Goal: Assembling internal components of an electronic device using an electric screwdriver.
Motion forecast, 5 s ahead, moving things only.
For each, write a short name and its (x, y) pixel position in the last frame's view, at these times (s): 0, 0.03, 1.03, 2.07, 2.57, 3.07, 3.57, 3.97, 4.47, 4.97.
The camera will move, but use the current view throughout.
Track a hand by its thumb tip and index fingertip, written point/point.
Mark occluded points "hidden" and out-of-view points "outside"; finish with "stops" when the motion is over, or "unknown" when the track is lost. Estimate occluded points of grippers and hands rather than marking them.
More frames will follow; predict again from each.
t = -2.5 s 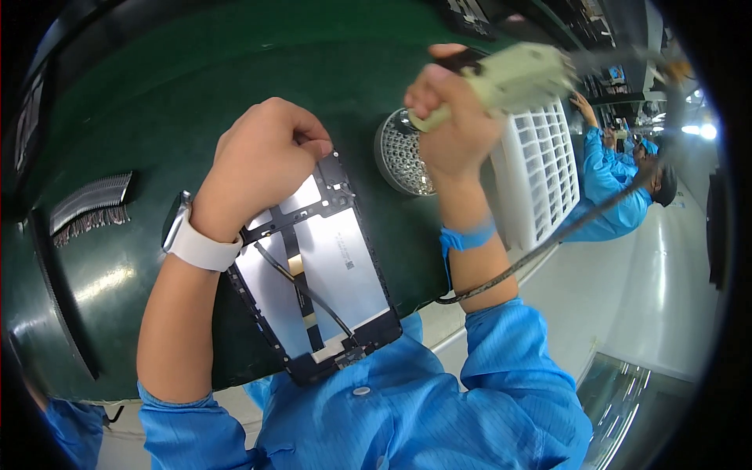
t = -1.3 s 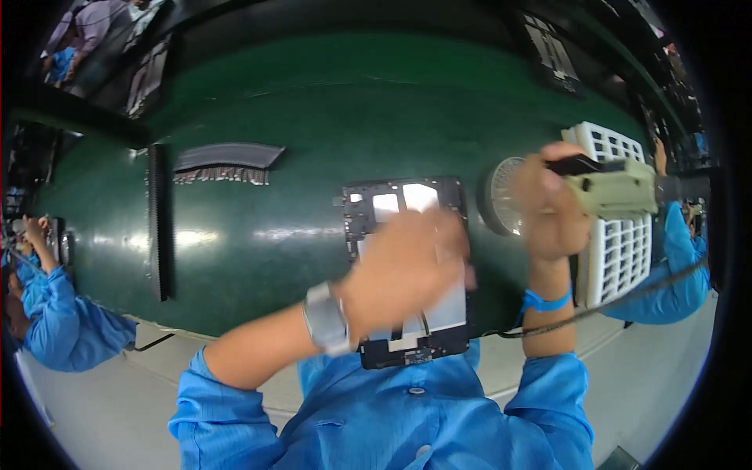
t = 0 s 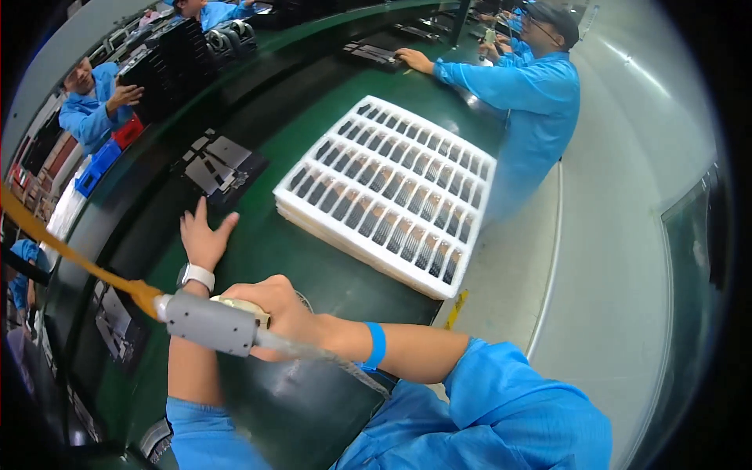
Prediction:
pale green electric screwdriver: (235, 315) (236, 314) (245, 283) (249, 257) (251, 244) (259, 255) (252, 271) (255, 275) (214, 296) (214, 308)
open tablet display assembly: (220, 167) (220, 167) (193, 373) (214, 366) (211, 362) (211, 362) (211, 362) (223, 373) (270, 433) (271, 434)
small black wired component: hidden hidden hidden hidden hidden (147, 395) (179, 288) hidden hidden hidden
left hand: (227, 219)/(198, 197) (226, 214)/(196, 193) (200, 427)/(185, 408) (256, 425)/(223, 412) (215, 427)/(182, 412) (153, 392)/(148, 385) (187, 283)/(182, 282) (197, 293)/(195, 291) (237, 357)/(239, 353) (238, 359)/(241, 355)
right hand: (226, 334)/(220, 317) (226, 333)/(220, 316) (216, 323)/(207, 297) unknown

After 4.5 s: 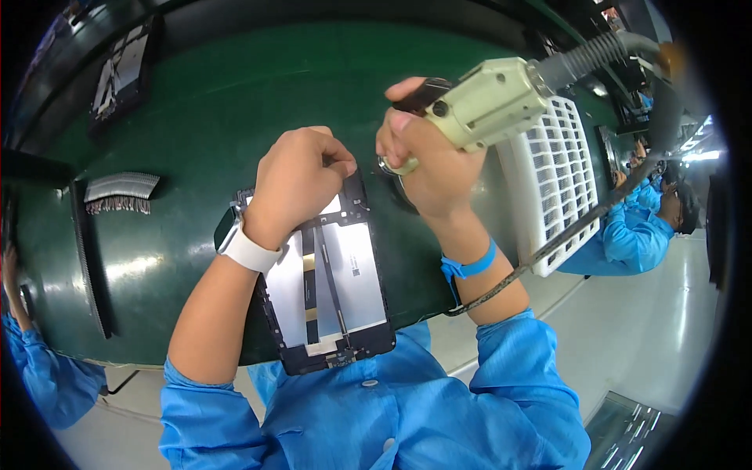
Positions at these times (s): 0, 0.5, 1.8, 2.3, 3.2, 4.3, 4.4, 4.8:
pale green electric screwdriver: (484, 106) (466, 111) (508, 93) (504, 89) (461, 139) (534, 156) (534, 159) (510, 151)
open tablet display assembly: (320, 276) (322, 279) (324, 271) (325, 269) (318, 281) (316, 272) (321, 272) (242, 46)
left hand: (343, 168)/(346, 166) (346, 170)/(349, 170) (345, 170)/(346, 171) (343, 170)/(344, 167) (348, 169)/(351, 168) (353, 366)/(351, 326) (346, 361)/(346, 324) (247, 106)/(248, 61)
right hand: (399, 117)/(393, 90) (378, 127)/(381, 105) (457, 85)/(455, 71) (448, 83)/(449, 74) (365, 163)/(360, 142) (468, 146)/(475, 123) (471, 150)/(476, 126) (452, 146)/(461, 124)

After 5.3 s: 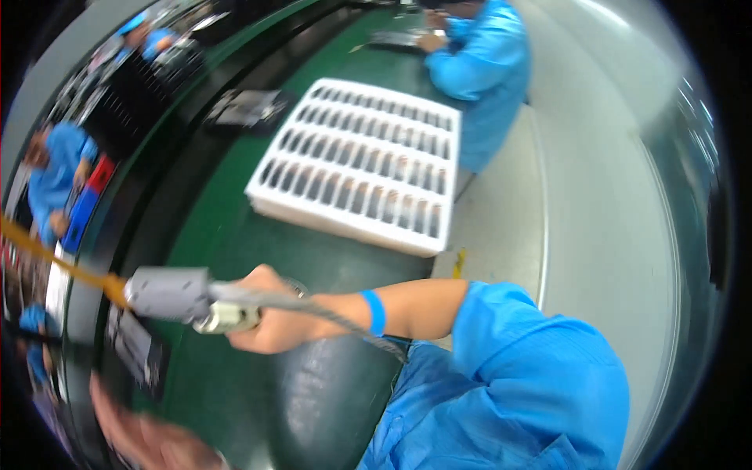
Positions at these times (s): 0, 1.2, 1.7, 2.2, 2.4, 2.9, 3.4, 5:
pale green electric screwdriver: (226, 315) (246, 295) (264, 284) (243, 290) (246, 293) (246, 300) (247, 302) (251, 296)
right hand: (234, 330)/(211, 316) (240, 321)/(229, 311) (249, 315)/(240, 302) (235, 312)/(221, 295) (238, 314)/(225, 299) (240, 323)/(227, 309) stops

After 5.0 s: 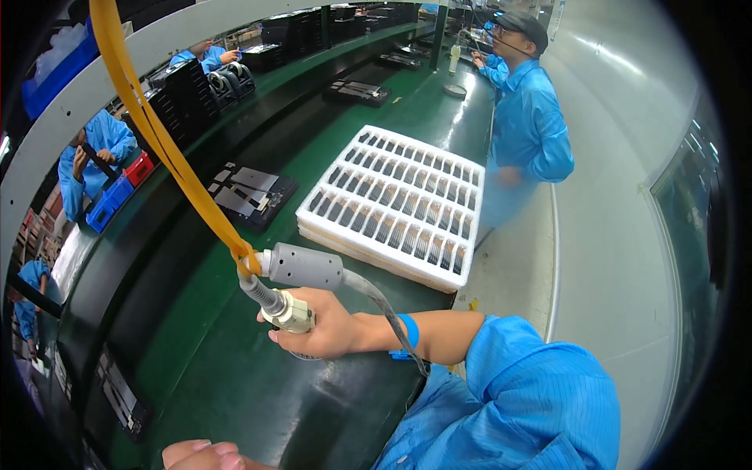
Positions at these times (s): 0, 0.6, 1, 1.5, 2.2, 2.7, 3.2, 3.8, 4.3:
pale green electric screwdriver: (289, 311) (288, 312) (310, 303) (318, 301) (326, 293) (330, 289) (326, 292) (331, 274) (332, 276)
right hand: (272, 339)/(260, 320) (270, 343)/(259, 324) (282, 339)/(272, 318) (289, 335)/(278, 315) (295, 330)/(289, 307) (297, 325)/(291, 301) (296, 329)/(287, 304) (303, 307)/(291, 288) (301, 309)/(291, 288)

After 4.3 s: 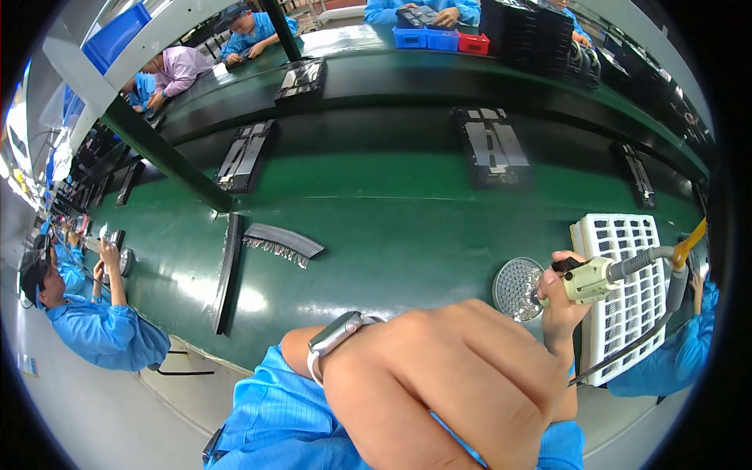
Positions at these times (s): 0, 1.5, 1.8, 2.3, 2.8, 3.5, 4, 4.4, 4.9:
open tablet display assembly: (493, 146) (493, 146) (493, 146) (493, 146) (493, 146) (428, 138) (426, 219) (425, 294) (425, 294)
left hand: outside (522, 214)/(527, 196) (530, 227)/(532, 206) (529, 230)/(541, 191) (508, 191)/(528, 197) (436, 177)/(408, 141) (396, 249)/(378, 222) (334, 287)/(333, 264) (340, 244)/(341, 231)

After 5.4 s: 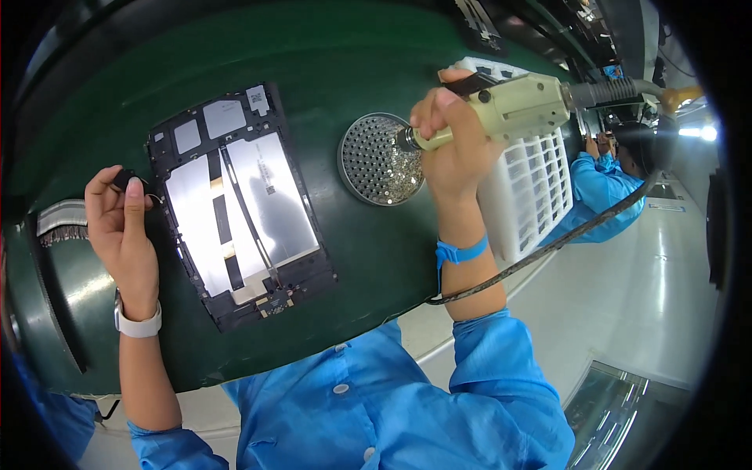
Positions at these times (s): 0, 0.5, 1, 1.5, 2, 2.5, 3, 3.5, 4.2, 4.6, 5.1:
pale green electric screwdriver: (508, 110) (493, 85) (514, 93) (514, 120) (502, 117) (488, 82) (417, 86) (412, 86) (494, 65) (487, 65) (486, 64)
open tablet display assembly: (241, 208) (241, 208) (241, 208) (241, 208) (239, 217) (272, 293) (271, 293) (271, 293) (271, 288) stops
small black wired component: (125, 181) (127, 181) (145, 168) (253, 103) (245, 100) hidden hidden hidden hidden hidden hidden
left hand: (132, 183)/(123, 165) (132, 184)/(123, 166) (150, 169)/(143, 157) (260, 85)/(250, 87) (260, 101)/(251, 98) (283, 169)/(283, 164) (278, 171)/(287, 168) (279, 169)/(286, 166) (277, 170)/(280, 167) stops
right hand: (441, 92)/(446, 77) (430, 69)/(433, 59) (445, 73)/(448, 58) (440, 99)/(454, 79) (430, 100)/(447, 79) (360, 87)/(364, 52) (306, 106)/(311, 80) (305, 114)/(299, 89) (428, 53)/(430, 41) stops

